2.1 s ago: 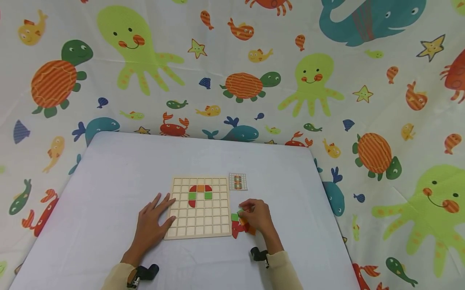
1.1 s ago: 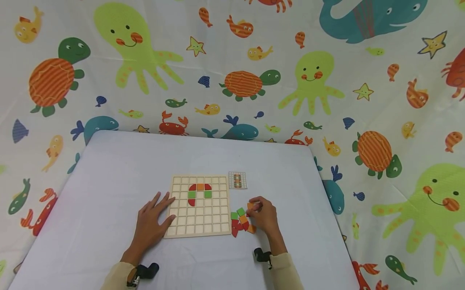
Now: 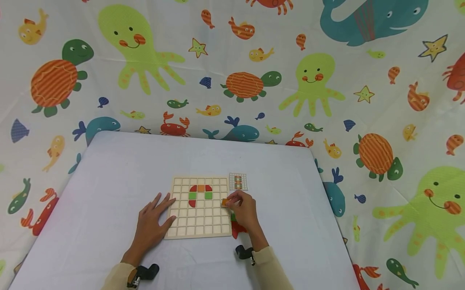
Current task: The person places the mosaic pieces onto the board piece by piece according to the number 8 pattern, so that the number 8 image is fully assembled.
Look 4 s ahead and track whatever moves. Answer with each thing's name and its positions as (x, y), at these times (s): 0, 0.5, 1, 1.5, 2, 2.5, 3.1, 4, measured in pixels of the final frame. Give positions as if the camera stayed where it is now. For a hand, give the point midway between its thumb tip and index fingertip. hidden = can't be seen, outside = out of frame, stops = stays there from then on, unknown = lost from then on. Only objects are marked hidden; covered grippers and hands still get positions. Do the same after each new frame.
orange square tile: (225, 202) (203, 202) stops
right hand: (222, 202) (200, 201) (196, 202) (197, 204) (213, 204) (235, 206) (246, 215) (239, 208)

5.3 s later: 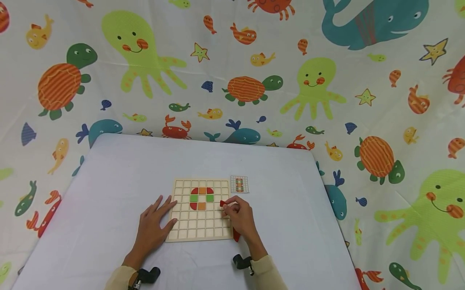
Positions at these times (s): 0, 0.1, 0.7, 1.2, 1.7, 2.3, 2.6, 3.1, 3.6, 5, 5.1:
red quarter-circle tile: (222, 204) (222, 204) (218, 206) (217, 205) (214, 206) (209, 206) stops
right hand: (219, 206) (218, 206) (214, 205) (214, 203) (211, 204) (206, 205) (205, 205) (222, 204) (240, 208) (247, 225) (247, 224)

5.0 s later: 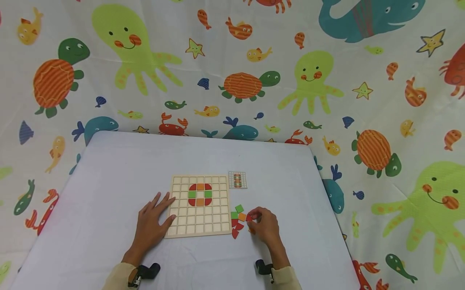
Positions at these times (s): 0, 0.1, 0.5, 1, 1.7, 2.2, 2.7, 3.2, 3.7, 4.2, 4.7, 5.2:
red quarter-circle tile: (249, 218) (249, 217) (246, 212) (233, 209) (211, 210) (197, 210) (192, 211) stops
right hand: (245, 220) (245, 219) (241, 212) (226, 211) (209, 212) (195, 211) (188, 209) (188, 209) (188, 210) (196, 207) (228, 204) (238, 213)

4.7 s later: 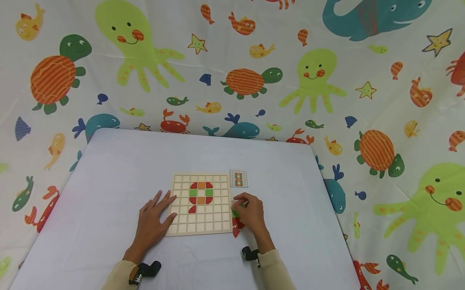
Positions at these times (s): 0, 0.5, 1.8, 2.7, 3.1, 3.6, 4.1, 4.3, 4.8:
orange square tile: (242, 214) (242, 214) (234, 210) (201, 209) stops
right hand: (229, 203) (239, 212) (230, 211) (198, 208) (197, 208) (199, 208) (221, 212) (228, 216) (230, 221)

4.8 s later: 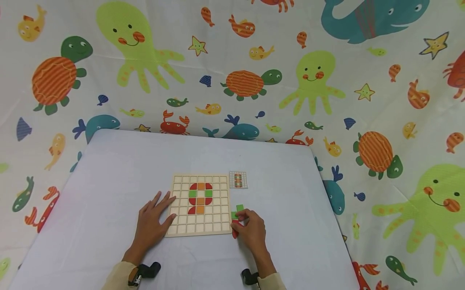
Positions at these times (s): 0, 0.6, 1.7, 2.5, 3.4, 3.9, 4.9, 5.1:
red quarter-circle tile: (235, 223) (236, 223) (219, 207) (209, 210) stops
right hand: (230, 222) (234, 226) (215, 207) (205, 214) (204, 211) (226, 206) (237, 209) (237, 208)

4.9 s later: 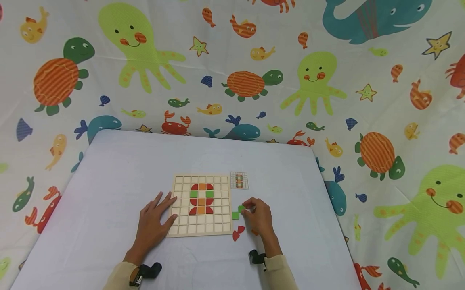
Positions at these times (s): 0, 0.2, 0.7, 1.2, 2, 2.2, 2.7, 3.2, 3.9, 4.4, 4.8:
green square tile: (241, 209) (242, 210) (235, 207) (215, 210) (194, 220) stops
right hand: (238, 210) (238, 209) (232, 206) (212, 210) (191, 217) (190, 217) (193, 215) (223, 214) (233, 215) (233, 215) (229, 211)

